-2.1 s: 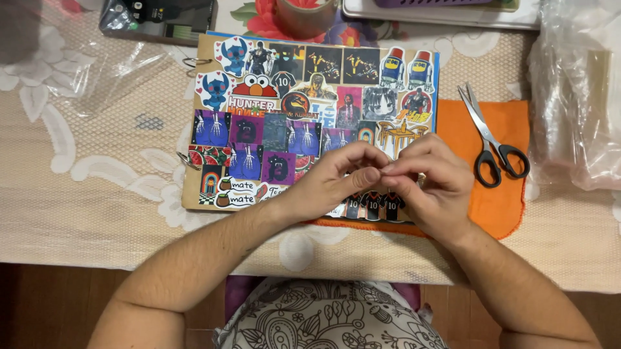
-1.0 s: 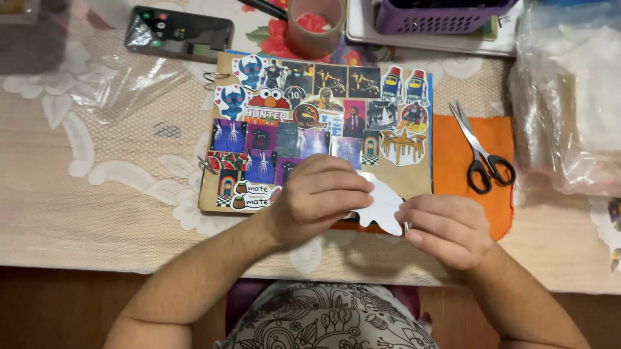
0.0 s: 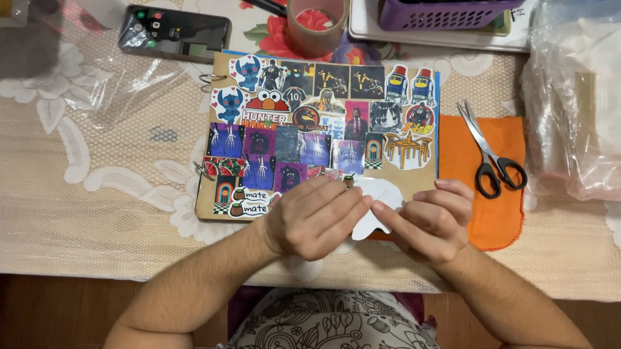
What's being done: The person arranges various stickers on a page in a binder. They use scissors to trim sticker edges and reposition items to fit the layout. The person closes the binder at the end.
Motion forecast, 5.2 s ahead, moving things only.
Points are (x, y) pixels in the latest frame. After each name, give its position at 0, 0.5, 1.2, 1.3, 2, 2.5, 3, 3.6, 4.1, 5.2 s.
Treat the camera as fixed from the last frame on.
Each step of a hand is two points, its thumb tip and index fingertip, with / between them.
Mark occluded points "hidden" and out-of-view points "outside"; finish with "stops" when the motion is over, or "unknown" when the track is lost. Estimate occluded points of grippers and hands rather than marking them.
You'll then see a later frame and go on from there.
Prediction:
gold dripping emblem sticker: (375, 205) (373, 209) (406, 175) (405, 175) (403, 182) stops
black number 10 jersey sticker: (401, 214) (401, 214) (401, 214) (401, 214) (401, 214) (401, 214) (398, 218) (410, 214) (419, 212) hidden
black number 10 jersey sticker: (379, 215) (379, 215) (379, 215) (379, 215) (379, 215) (379, 215) (379, 215) (379, 215) (379, 215) (399, 211)
left hand: (363, 204)/(367, 205) (360, 200)/(367, 203) (372, 211)/(385, 178) (377, 212)/(387, 175) (377, 239)/(386, 181) (379, 251)/(383, 184) (373, 195)/(393, 154) (384, 209)/(405, 178) (382, 208)/(404, 179) (353, 199)/(401, 163)
right hand: (386, 209)/(375, 207) (387, 207)/(377, 209) (427, 172)/(427, 159) (423, 175)/(425, 161) (418, 183)/(421, 169) (405, 180)/(419, 165) (399, 225)/(403, 204) (420, 213)/(422, 214) (424, 210)/(428, 204) (406, 216)/(416, 196)

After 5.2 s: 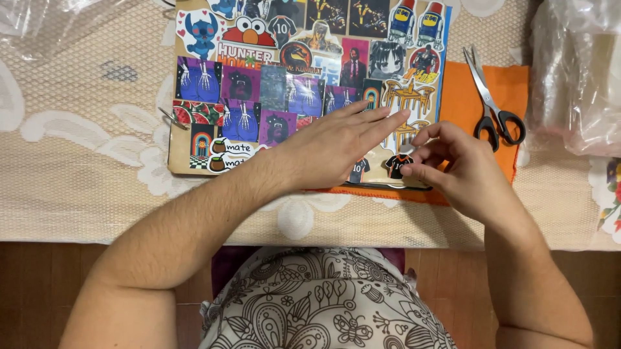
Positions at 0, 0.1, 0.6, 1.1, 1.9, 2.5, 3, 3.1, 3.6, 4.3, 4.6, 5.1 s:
black number 10 jersey sticker: (398, 167) (396, 169) (393, 171) hidden hidden hidden hidden (407, 177) stops
left hand: (349, 154)/(405, 114) (348, 157)/(405, 114) (360, 131)/(399, 72) (324, 148)/(380, 109) (325, 148)/(379, 107) (346, 159)/(345, 98) (313, 105)/(298, 34) (195, 48)/outside (180, 132)/(173, 125) (318, 188)/(327, 137) (324, 186)/(320, 143) (320, 190)/(320, 149)
right hand: (404, 172)/(417, 151) (403, 174)/(415, 153) (395, 171)/(400, 162) (360, 174)/(369, 173) (363, 164)/(375, 155) (358, 148)/(371, 80) (400, 138)/(392, 70) (514, 111)/(488, 47) (524, 103)/(460, 90) (488, 145)/(454, 121) (393, 150)/(397, 103) (432, 93)/(444, 54)

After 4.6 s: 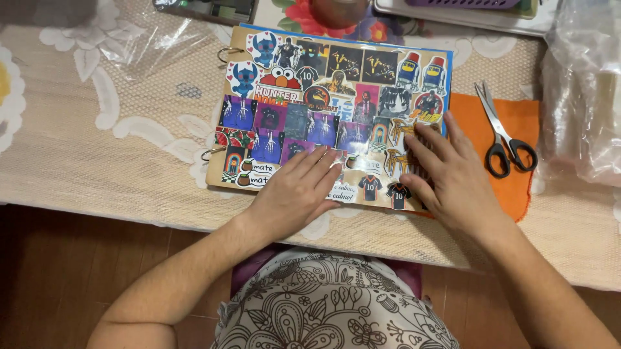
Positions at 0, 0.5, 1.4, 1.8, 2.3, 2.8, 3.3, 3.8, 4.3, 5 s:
ring binder sticker album: (330, 118) (330, 118) (326, 118) (322, 120) (318, 123) (328, 120) (324, 122) (327, 116) stops
left hand: (340, 206)/(339, 168) (336, 209)/(338, 173) (226, 114)/(200, 88) (169, 111)/(164, 112) (274, 151)/(258, 136) (341, 202)/(360, 191) (221, 118)/(227, 112) (341, 204)/(350, 194) (339, 195)/(335, 172) (356, 188)/(381, 179)
right hand: (403, 178)/(408, 137) (441, 130)/(453, 97) (440, 202)/(417, 187) (417, 235)/(415, 167) (397, 220)/(384, 182) (415, 199)/(419, 196) (443, 210)/(409, 183) (450, 173)/(458, 175) (442, 209)/(422, 190) (423, 210)/(439, 160)

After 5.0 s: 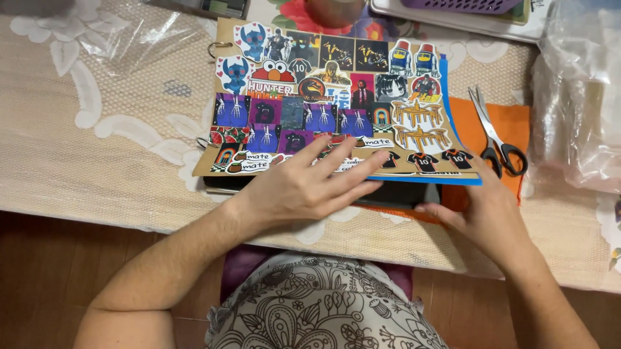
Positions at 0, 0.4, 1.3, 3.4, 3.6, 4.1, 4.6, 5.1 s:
ring binder sticker album: (328, 114) (327, 110) (335, 123) (296, 5) (283, 3) outside (366, 148) (320, 200)
left hand: (358, 186)/(383, 177) (343, 187)/(349, 174) (339, 203)/(345, 187) (232, 17)/(301, 43) (209, 17)/(274, 46) (218, 56)/(250, 67) outside (362, 170)/(369, 146)
right hand: (421, 209)/(437, 159) (418, 195)/(435, 184) (445, 208)/(450, 196) unknown

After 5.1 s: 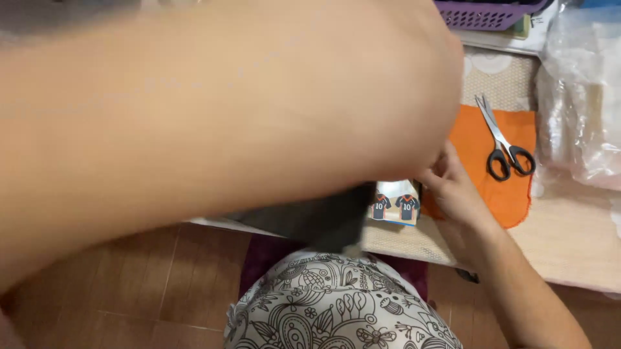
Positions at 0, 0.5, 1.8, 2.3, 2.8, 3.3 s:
ring binder sticker album: (330, 202) (323, 154) (344, 162) (349, 140) (352, 144) (325, 145)
left hand: (369, 175)/(377, 153) (418, 196)/(430, 180) (199, 176)/(192, 192) (198, 184)/(190, 189) (220, 95)/(232, 80) (231, 82)/(215, 72)
right hand: (409, 166)/(414, 130) (439, 146)/(403, 151) (466, 160)/(438, 157) (470, 98)/(469, 128) (481, 132)/(482, 154) (427, 169)/(434, 170)

